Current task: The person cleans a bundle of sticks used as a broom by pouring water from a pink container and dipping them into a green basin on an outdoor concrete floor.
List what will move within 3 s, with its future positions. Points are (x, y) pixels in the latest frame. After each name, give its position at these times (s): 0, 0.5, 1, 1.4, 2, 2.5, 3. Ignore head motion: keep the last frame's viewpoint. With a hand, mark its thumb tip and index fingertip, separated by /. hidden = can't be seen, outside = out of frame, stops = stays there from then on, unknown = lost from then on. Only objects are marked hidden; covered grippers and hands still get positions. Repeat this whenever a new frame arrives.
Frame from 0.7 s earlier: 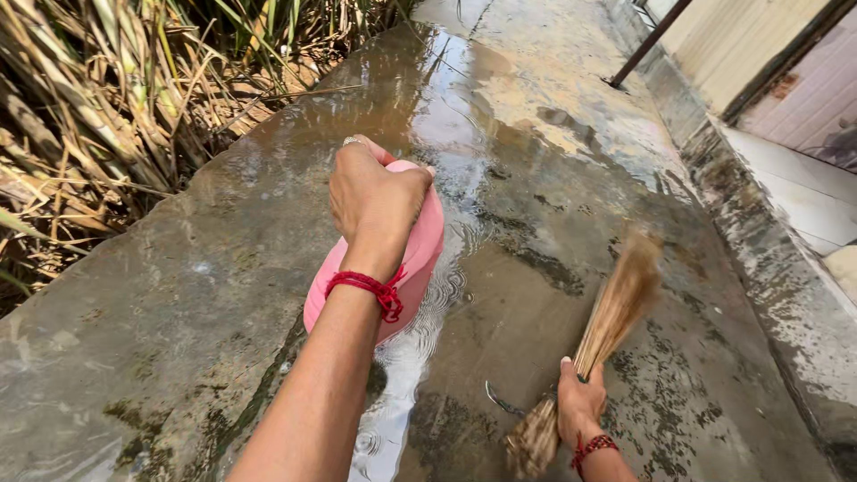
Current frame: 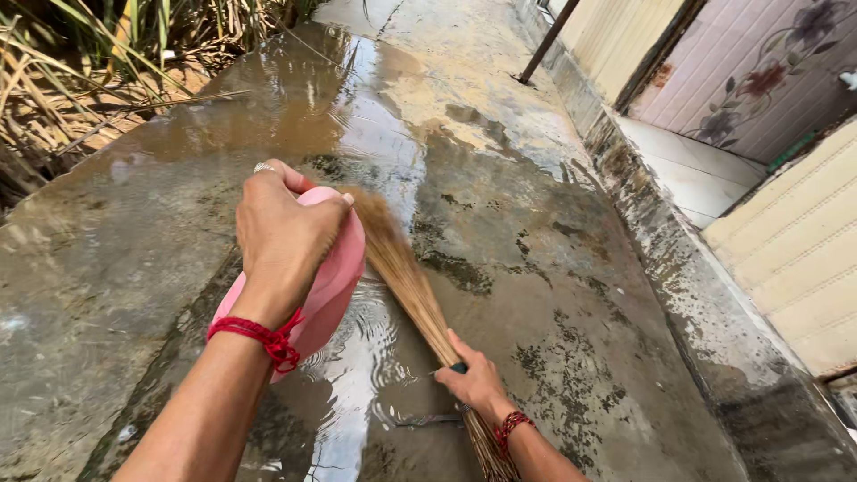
pink plastic mug: (305, 284) (422, 271) (443, 273) (422, 277) (341, 220) (343, 129) (383, 103)
stick broom: (428, 328) (512, 335) (537, 336) (436, 335) (498, 302) (489, 236) (389, 236)
left hand: (344, 197)/(309, 197) (450, 193)/(421, 193) (467, 203)/(440, 202) (445, 204)/(418, 203) (362, 139)/(339, 138) (372, 40)/(343, 38) (417, 40)/(393, 32)
right hand: (439, 372)/(452, 325) (483, 356)/(498, 345) (510, 351)/(544, 335) (421, 363)/(445, 320) (470, 325)/(489, 307) (486, 265)/(495, 235) (389, 265)/(401, 238)

